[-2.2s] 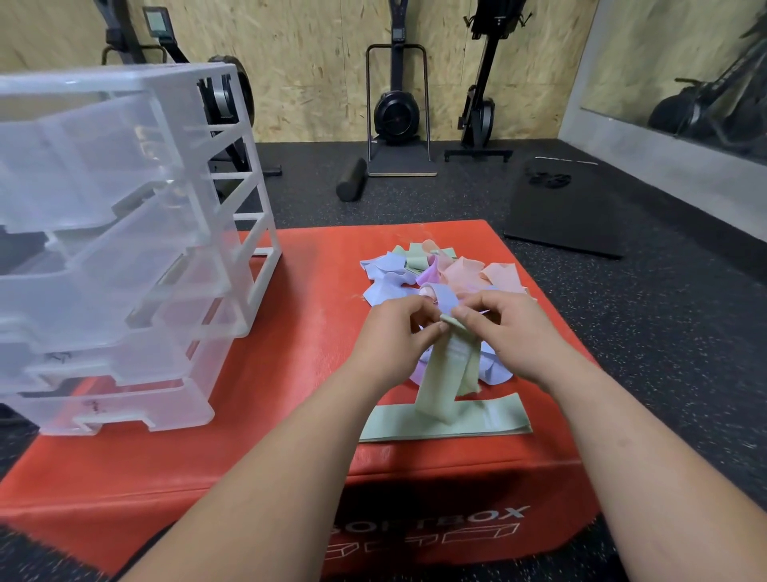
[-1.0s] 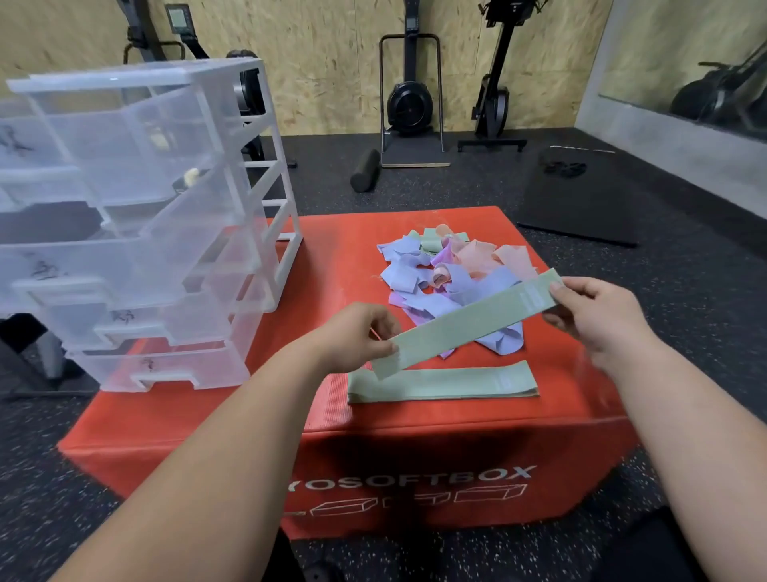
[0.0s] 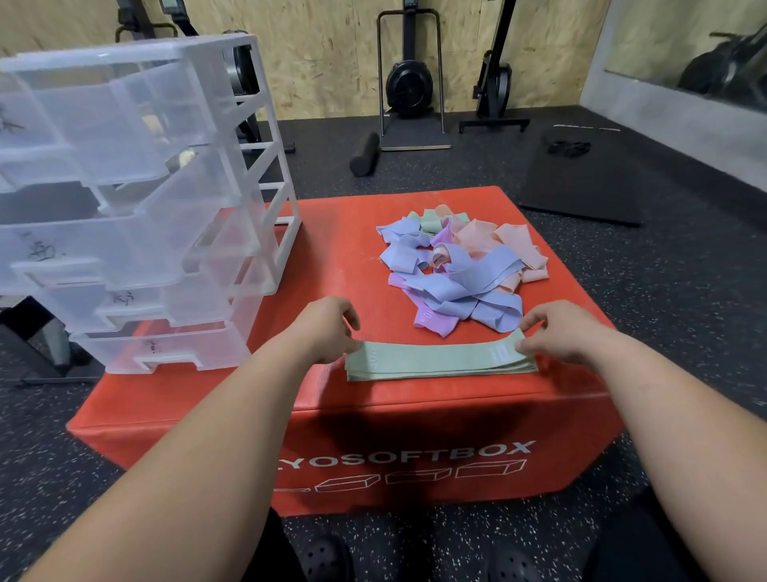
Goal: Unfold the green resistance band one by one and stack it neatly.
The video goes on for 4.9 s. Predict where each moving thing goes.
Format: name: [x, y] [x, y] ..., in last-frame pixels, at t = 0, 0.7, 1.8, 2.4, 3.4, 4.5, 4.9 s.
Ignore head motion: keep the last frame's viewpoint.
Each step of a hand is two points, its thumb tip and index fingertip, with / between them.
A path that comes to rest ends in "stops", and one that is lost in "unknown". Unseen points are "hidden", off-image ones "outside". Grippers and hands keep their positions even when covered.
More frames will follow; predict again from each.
green resistance band: hidden hidden hidden hidden [473, 254] [472, 307] [462, 317]
left hand: [355, 344]/[353, 331] [363, 381]/[367, 343] [398, 289]/[389, 264] [395, 274]/[385, 255] [401, 293]/[396, 272] [428, 287]/[427, 267] [422, 308]/[422, 285]
right hand: [518, 352]/[522, 334] [521, 380]/[500, 342] [438, 251]/[441, 235] [443, 242]/[440, 234] [491, 273]/[487, 265] [492, 292]/[493, 275] [454, 320]/[462, 306]

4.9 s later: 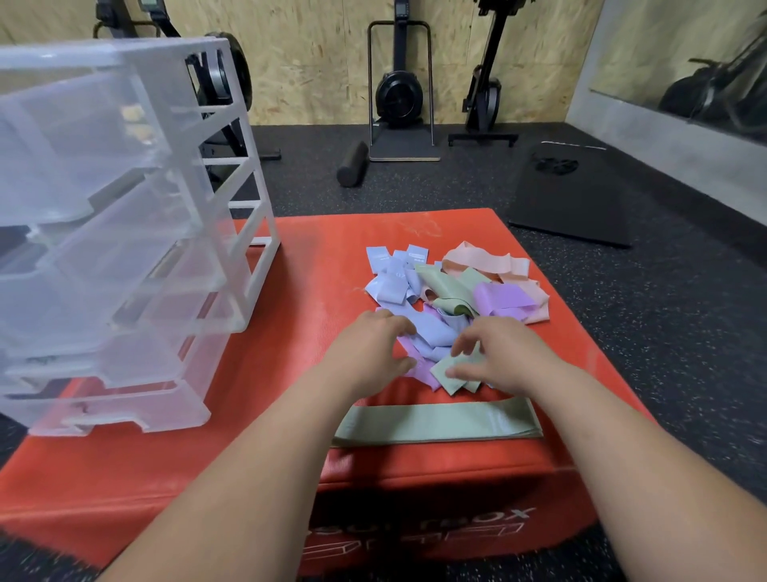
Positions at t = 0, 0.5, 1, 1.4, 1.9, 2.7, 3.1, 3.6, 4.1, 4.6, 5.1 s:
green resistance band: [457, 371] [472, 350] [456, 342] [447, 351] [424, 335] [430, 409] [429, 420] stops
left hand: [411, 359]/[411, 330] [407, 349]/[409, 324] [432, 324]/[429, 324] [429, 319]/[427, 319] [334, 286]/[335, 289] [327, 401]/[325, 387] [327, 406]/[331, 398] [351, 448]/[359, 391] [351, 449]/[359, 396] [393, 376]/[386, 342] [385, 342]/[383, 316]
right hand: [447, 376]/[456, 357] [478, 329]/[472, 332] [462, 320]/[453, 314] [438, 335]/[437, 335] [477, 364]/[481, 359] [522, 399]/[517, 379] [513, 409]/[510, 390] [525, 447]/[500, 390] [519, 448]/[499, 390] [471, 314]/[477, 292] [451, 299]/[455, 298]

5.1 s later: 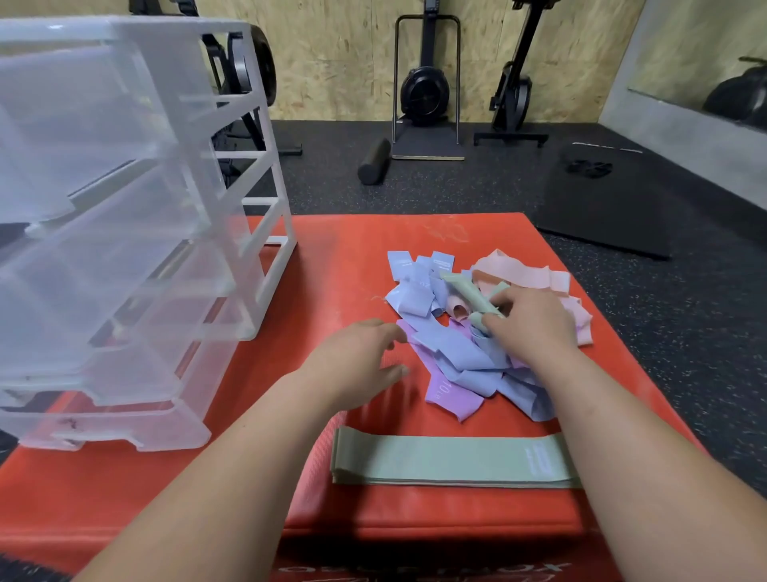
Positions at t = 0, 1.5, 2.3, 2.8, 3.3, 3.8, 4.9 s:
green resistance band: [475, 298] [432, 332] [413, 337] [435, 352] [455, 399] [459, 444] [459, 446]
left hand: [407, 363]/[406, 333] [413, 329]/[417, 324] [366, 264]/[366, 265] [326, 310]/[329, 309] [327, 383]/[340, 367] [335, 433]/[345, 424] [365, 490]/[373, 431]
right hand: [483, 317]/[488, 316] [473, 301]/[470, 303] [424, 377]/[434, 373] [496, 384]/[501, 375] [576, 410]/[562, 393] [570, 440]/[565, 419] [559, 505]/[534, 432]

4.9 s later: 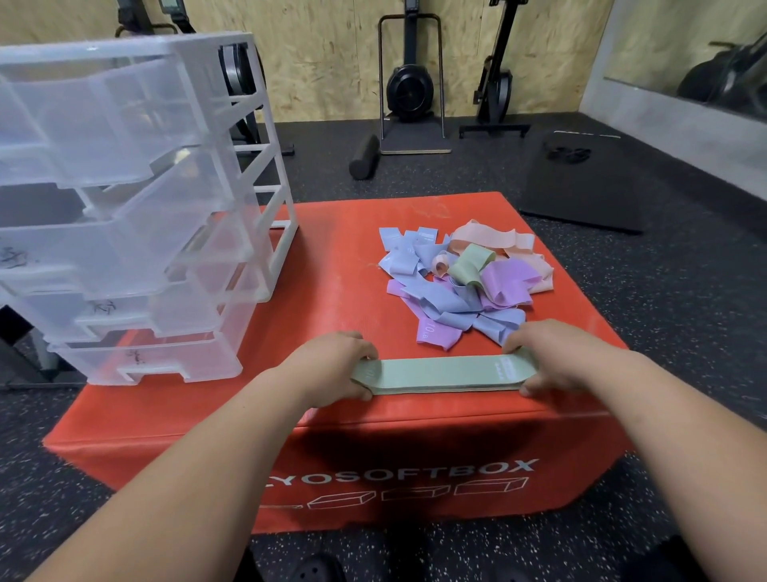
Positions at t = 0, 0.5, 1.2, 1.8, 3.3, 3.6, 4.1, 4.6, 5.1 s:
green resistance band: [471, 264] [471, 264] [472, 244] [447, 280] [496, 308] [493, 314] [502, 290] [459, 329] [439, 362]
left hand: [368, 398]/[373, 358] [401, 355]/[393, 320] [403, 294]/[401, 281] [423, 265]/[417, 236] [437, 317]/[426, 313] [444, 322]/[434, 320] [411, 283]/[411, 283] [375, 303]/[366, 301] [354, 332]/[348, 329]
right hand: [519, 399]/[501, 352] [489, 310]/[493, 283] [481, 212]/[479, 221] [445, 238]/[432, 235] [561, 295]/[559, 283] [551, 298]/[554, 289] [596, 282]/[597, 264] [556, 323]/[556, 324] [528, 353]/[532, 348]

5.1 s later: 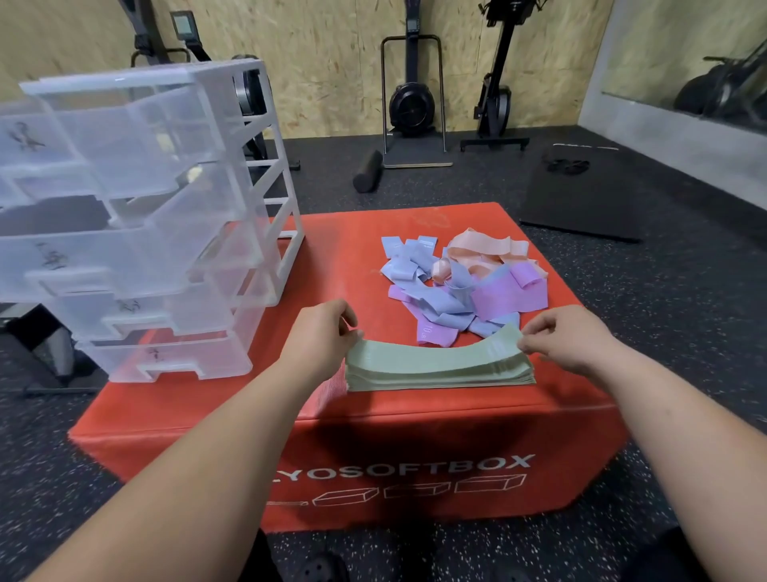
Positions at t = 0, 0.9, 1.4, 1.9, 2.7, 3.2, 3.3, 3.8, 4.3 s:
green resistance band: [436, 359] [443, 367] [439, 369] [439, 369] [439, 369] [439, 369] [439, 369] [439, 369] [452, 367]
pile of blue, purple and pink bands: [464, 286] [464, 286] [464, 286] [460, 283] [471, 215] [458, 273] [462, 278] stops
left hand: [356, 331]/[351, 328] [376, 388]/[381, 346] [398, 363]/[392, 325] [406, 308]/[398, 282] [398, 282]/[393, 271] [401, 290]/[395, 279] [406, 293]/[398, 283] [405, 339]/[402, 308] [391, 391]/[396, 346]
right hand: [520, 350]/[524, 345] [513, 389]/[495, 350] [480, 357]/[476, 315] [432, 293]/[452, 267] [499, 190]/[502, 191] [483, 292]/[477, 263] [472, 306]/[465, 276] [482, 315]/[475, 291] [504, 361]/[497, 338]

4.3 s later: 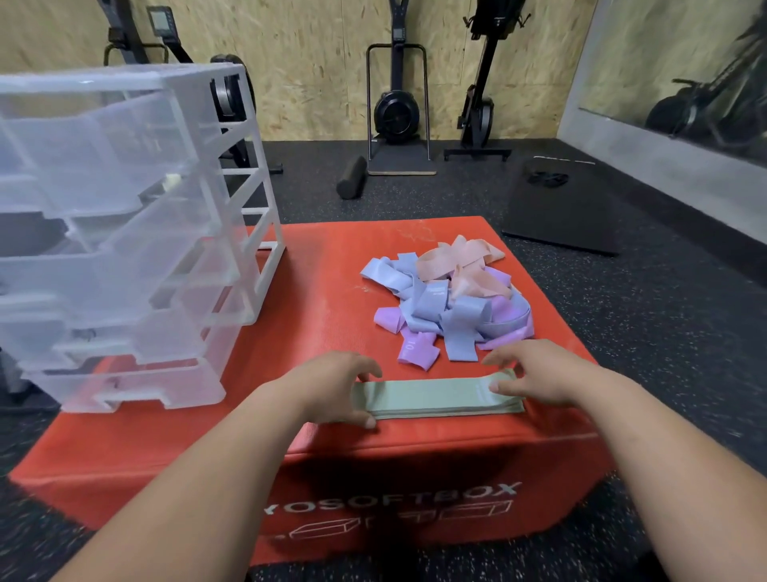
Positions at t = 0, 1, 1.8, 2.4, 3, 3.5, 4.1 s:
stack of green resistance bands: [439, 397] [437, 398] [402, 394] [363, 388] [342, 394] [357, 396] [366, 399]
left hand: [375, 422]/[381, 372] [377, 422]/[382, 367] [431, 365]/[406, 353] [330, 375]/[320, 360] [302, 380]/[294, 366] [346, 419]/[345, 372] [350, 420]/[341, 384]
right hand: [492, 388]/[485, 363] [499, 384]/[493, 366] [415, 398]/[412, 334] [392, 406]/[385, 366] [365, 405]/[355, 368] [364, 408]/[351, 368] [378, 386]/[398, 401]

